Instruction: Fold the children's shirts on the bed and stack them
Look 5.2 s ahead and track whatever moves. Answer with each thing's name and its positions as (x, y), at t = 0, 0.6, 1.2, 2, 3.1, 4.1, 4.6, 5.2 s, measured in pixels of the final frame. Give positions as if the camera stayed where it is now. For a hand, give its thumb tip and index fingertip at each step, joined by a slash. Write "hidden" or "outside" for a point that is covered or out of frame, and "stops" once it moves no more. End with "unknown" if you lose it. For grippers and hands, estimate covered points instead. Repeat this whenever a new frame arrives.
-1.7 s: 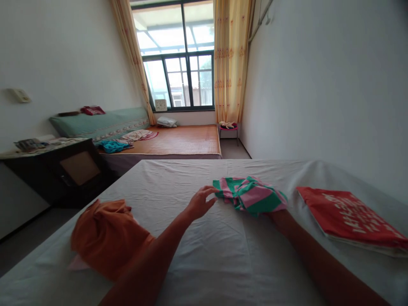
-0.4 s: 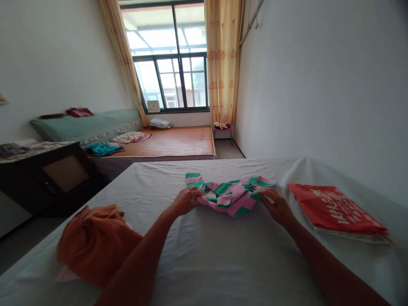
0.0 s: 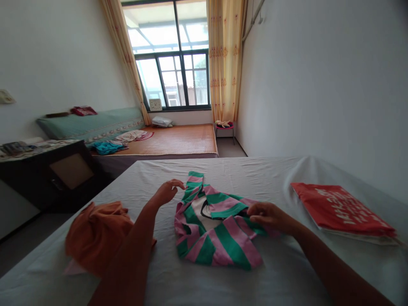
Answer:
green and pink striped shirt: (218, 225) (224, 219) (232, 203) (228, 206) (236, 212) (228, 212) (223, 195) (229, 191)
left hand: (178, 191)/(186, 192) (181, 188)/(183, 187) (211, 203)/(214, 202) (205, 216)/(203, 221) (190, 151)/(189, 155) (180, 231)/(183, 236) (186, 199)/(187, 191) (186, 198)/(189, 188)
right hand: (253, 225)/(249, 221) (244, 179)/(245, 183) (248, 205)/(244, 198) (276, 217)/(264, 202) (270, 158)/(268, 158) (286, 221)/(282, 227) (265, 199)/(262, 188) (271, 192)/(266, 187)

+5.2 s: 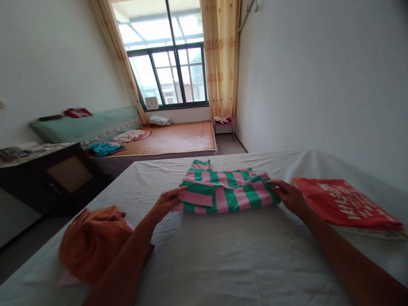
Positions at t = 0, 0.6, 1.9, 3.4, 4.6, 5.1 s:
left hand: (184, 200)/(187, 189) (206, 209)/(211, 199) (206, 200)/(206, 198) (198, 186)/(197, 181) (193, 187)/(192, 181) (192, 172)/(190, 171)
right hand: (272, 190)/(266, 184) (244, 210)/(236, 198) (235, 194)/(234, 186) (240, 183)/(239, 176) (246, 181)/(246, 175) (249, 170)/(250, 165)

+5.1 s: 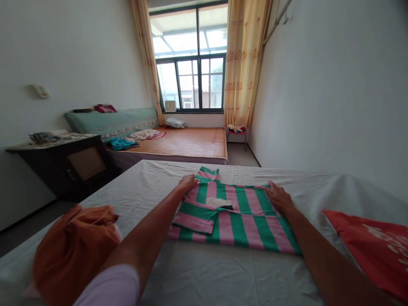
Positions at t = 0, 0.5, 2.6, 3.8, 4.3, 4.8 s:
green and pink striped shirt: (233, 214) (238, 215) (228, 228) (227, 221) (230, 222) (198, 221)
left hand: (197, 179)/(196, 178) (209, 168)/(207, 170) (195, 215)/(202, 205) (198, 213)/(199, 200) (189, 202)/(193, 196) (173, 197)/(177, 192)
right hand: (265, 188)/(266, 182) (265, 187)/(265, 187) (231, 220)/(230, 215) (259, 216)/(258, 206) (278, 224)/(290, 227) (204, 204)/(209, 203)

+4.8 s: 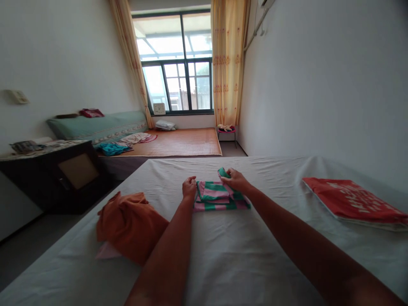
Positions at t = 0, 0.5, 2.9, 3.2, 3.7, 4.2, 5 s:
green and pink striped shirt: (218, 194) (215, 196) (370, 198) stops
orange cartoon shirt: (129, 224) (129, 224) (143, 231) (150, 217) (235, 187) (236, 202) (241, 186)
left hand: (194, 180)/(196, 177) (202, 181)/(205, 176) (153, 228)/(156, 228) (168, 202)/(169, 206) (212, 151)/(211, 153) (213, 211)/(217, 205) (207, 175)/(205, 174)
right hand: (223, 178)/(226, 178) (210, 185)/(208, 184) (267, 232)/(265, 235) (253, 218)/(250, 220) (275, 189)/(271, 189) (268, 201)/(266, 196) (315, 170)/(311, 171)

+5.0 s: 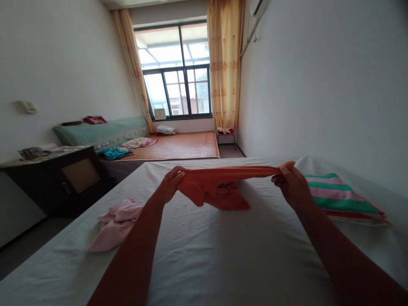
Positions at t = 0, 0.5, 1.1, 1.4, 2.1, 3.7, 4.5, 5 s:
orange cartoon shirt: (220, 184) (229, 171) (221, 177) (220, 177) (231, 208) (221, 202) (224, 192) (220, 193)
left hand: (185, 174)/(185, 174) (179, 153)/(178, 151) (197, 194)/(205, 186) (194, 182)/(200, 180) (193, 190)/(200, 181) (174, 220)/(184, 218) (186, 186)/(187, 188) (181, 204)/(187, 188)
right hand: (282, 168)/(281, 169) (257, 142)/(257, 142) (258, 185)/(251, 180) (257, 175)/(255, 174) (262, 197)/(261, 200) (273, 231)/(266, 228) (259, 187)/(259, 186) (260, 193)/(255, 186)

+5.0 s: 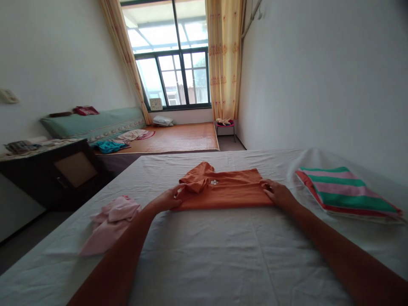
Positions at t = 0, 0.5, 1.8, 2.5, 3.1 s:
left hand: (181, 202)/(186, 185) (193, 184)/(197, 183) (198, 202)/(202, 193) (197, 171)/(195, 167) (191, 185)/(195, 182)
right hand: (266, 189)/(261, 182) (253, 197)/(246, 192) (252, 192)/(251, 183) (249, 173)/(248, 169) (266, 182)/(263, 181)

